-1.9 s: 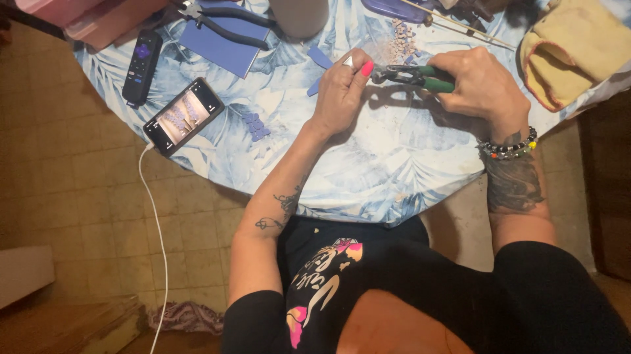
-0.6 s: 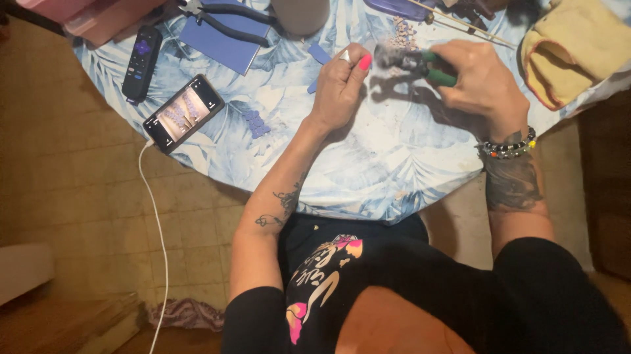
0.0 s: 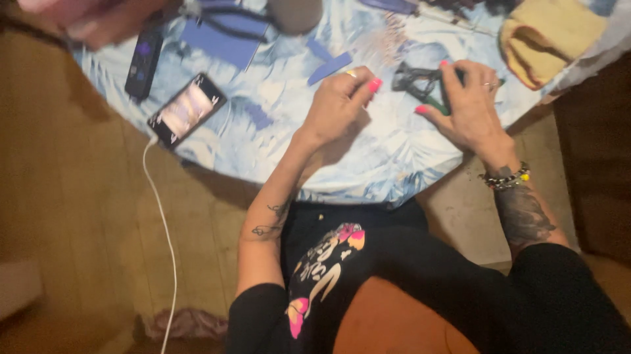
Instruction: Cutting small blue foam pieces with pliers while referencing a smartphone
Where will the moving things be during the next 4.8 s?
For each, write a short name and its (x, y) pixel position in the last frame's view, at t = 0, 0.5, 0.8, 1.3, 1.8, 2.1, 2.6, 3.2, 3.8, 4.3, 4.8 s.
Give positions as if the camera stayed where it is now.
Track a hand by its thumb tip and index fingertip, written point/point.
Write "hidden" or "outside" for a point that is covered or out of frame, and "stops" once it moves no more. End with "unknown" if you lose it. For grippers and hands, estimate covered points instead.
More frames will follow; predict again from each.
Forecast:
green-handled nipper pliers: (426, 84) (282, 68) stops
tiny blue piece: hidden (290, 130) (261, 135) (273, 145) (258, 101) (265, 98) (261, 101) (254, 108) (256, 109) (255, 109) (244, 109)
left hand: (376, 83)/(369, 98) (295, 134)/(299, 140) (264, 136)/(272, 143) (277, 148)/(274, 148) (229, 161)/(248, 153) (234, 156)/(253, 156) (233, 157)/(253, 155) (231, 155)/(253, 155) (231, 155)/(253, 155) (232, 156)/(254, 155) (216, 167)/(220, 153)
right hand: (418, 111)/(442, 65) (312, 137)/(301, 133) (273, 137)/(266, 136) (281, 149)/(276, 146) (264, 94)/(262, 95) (277, 94)/(269, 91) (273, 95)/(264, 94) (263, 103)/(260, 101) (266, 103)/(260, 101) (266, 105)/(259, 103) (271, 84)/(267, 79)

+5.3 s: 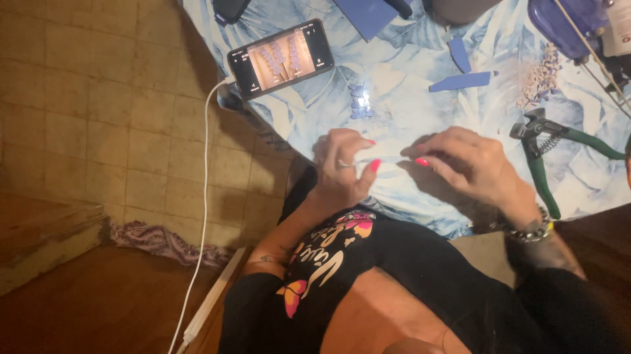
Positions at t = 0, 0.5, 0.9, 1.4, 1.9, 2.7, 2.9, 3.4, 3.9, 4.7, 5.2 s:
green-handled nipper pliers: (552, 144) (552, 144) (552, 144) (552, 144) (552, 144) (552, 144) (562, 145) outside outside (499, 142) (495, 142)
long blue strip with beige back: (460, 82) (446, 87) (446, 93) (447, 98) (439, 101) (430, 162) (437, 157) (449, 175) (453, 174) (461, 161) (459, 164)
left hand: (377, 158)/(368, 145) (416, 177)/(412, 160) (410, 174)/(412, 158) (418, 183)/(415, 169) (417, 181)/(415, 169) (438, 166)/(447, 153) (437, 163)/(443, 152) (441, 173)/(450, 166) (453, 168)/(448, 172) (460, 158)/(465, 148) (457, 158)/(461, 155)
right hand: (425, 161)/(414, 151) (464, 101)/(458, 75) (459, 94)/(466, 87) (446, 104)/(457, 90) (445, 107)/(454, 94) (445, 170)/(454, 153) (523, 153)/(551, 152) outside (606, 171)/outside (533, 161)/(526, 147) (528, 156)/(520, 136)

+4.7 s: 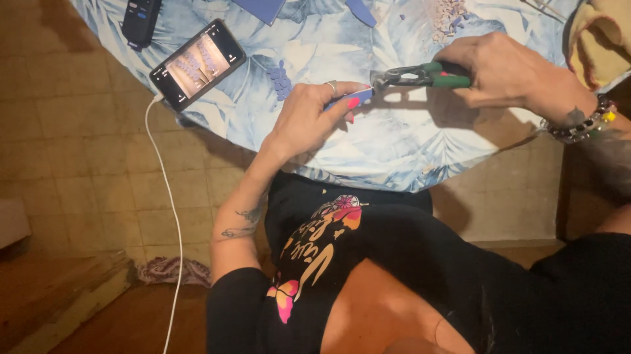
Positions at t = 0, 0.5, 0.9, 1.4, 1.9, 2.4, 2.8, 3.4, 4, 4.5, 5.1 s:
green-handled nipper pliers: (419, 76) (414, 77) (416, 78) (444, 40) (471, 47) (472, 28) (471, 5) (445, 15) (442, 13) (444, 20) (450, 0)
long blue strip with beige back: (350, 98) (351, 102) (354, 102) (338, 77) (323, 54) stops
tiny blue piece: hidden hidden hidden (383, 117) (394, 95) (407, 67) (421, 39) (421, 41) (414, 37) hidden hidden
left hand: (357, 97)/(368, 88) (358, 99)/(368, 97) (361, 98)/(370, 96) (345, 58)/(362, 37) (398, 120)/(363, 89) (401, 61)/(384, 74) (415, 34)/(411, 57) (417, 41)/(421, 60) (410, 35)/(414, 58) (403, 50)/(413, 61) (381, 20)/(380, 34)
right hand: (456, 84)/(449, 73) (449, 81)/(438, 64) (457, 82)/(446, 72) (478, 61)/(471, 49) (486, 78)/(478, 51) (454, 47)/(455, 49) (416, 48)/(432, 26) (404, 45)/(416, 30) (415, 32)/(426, 19) (421, 34)/(421, 22) (415, 44)/(421, 29)

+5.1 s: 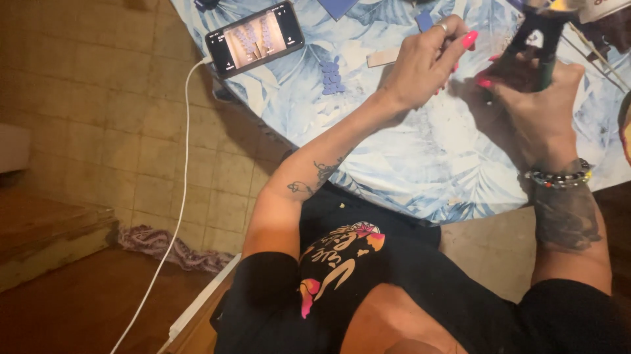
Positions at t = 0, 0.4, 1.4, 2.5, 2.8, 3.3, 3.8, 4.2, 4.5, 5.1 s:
green-handled nipper pliers: (535, 41) (541, 37) (495, 58) (496, 59) (496, 60) (494, 61) (496, 65) (495, 69) (495, 66) (496, 63)
tiny blue piece: hidden hidden (493, 26) (488, 34) (487, 36) (482, 36) (497, 48) (489, 52) (492, 48) (490, 42)
left hand: (471, 39)/(462, 53) (461, 22)/(463, 33) (481, 31)/(455, 60) (476, 36)/(445, 69) (476, 37)/(444, 63) (473, 39)/(465, 79) (487, 41)/(453, 61) (479, 46)/(450, 63) (483, 39)/(445, 61) (481, 37)/(448, 64)
right hand: (484, 76)/(495, 63) (509, 51)/(516, 37) (520, 84)/(515, 54) (525, 87)/(524, 62) (526, 88)/(525, 71) (524, 89)/(524, 72) (524, 90)/(520, 54) (525, 92)/(520, 66) (527, 93)/(520, 73) (523, 86)/(517, 59)

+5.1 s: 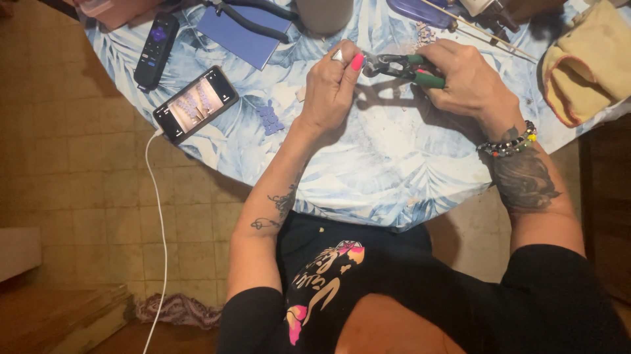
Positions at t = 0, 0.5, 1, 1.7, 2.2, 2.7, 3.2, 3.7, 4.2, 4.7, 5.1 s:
tiny blue piece: (363, 60) (364, 62) (364, 68) (361, 64) (361, 66) stops
right hand: (433, 81)/(420, 60) (433, 82)/(423, 66) (439, 87)/(421, 58) (430, 86)/(418, 71) (432, 86)/(419, 68) (432, 86)/(429, 77) (434, 89)/(417, 65) (432, 86)/(419, 68) (429, 86)/(417, 65) (432, 85)/(420, 67) (432, 85)/(424, 73)

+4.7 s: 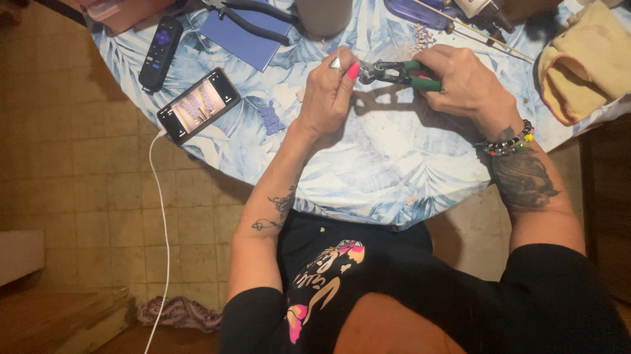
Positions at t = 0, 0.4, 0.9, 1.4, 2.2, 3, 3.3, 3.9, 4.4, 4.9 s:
right hand: (430, 85)/(418, 68) (431, 85)/(422, 74) (431, 87)/(414, 62) (426, 86)/(418, 70) (430, 87)/(427, 77) (426, 87)/(414, 64) (428, 87)/(418, 72) (429, 90)/(416, 71) (427, 85)/(427, 80) (430, 86)/(417, 71)

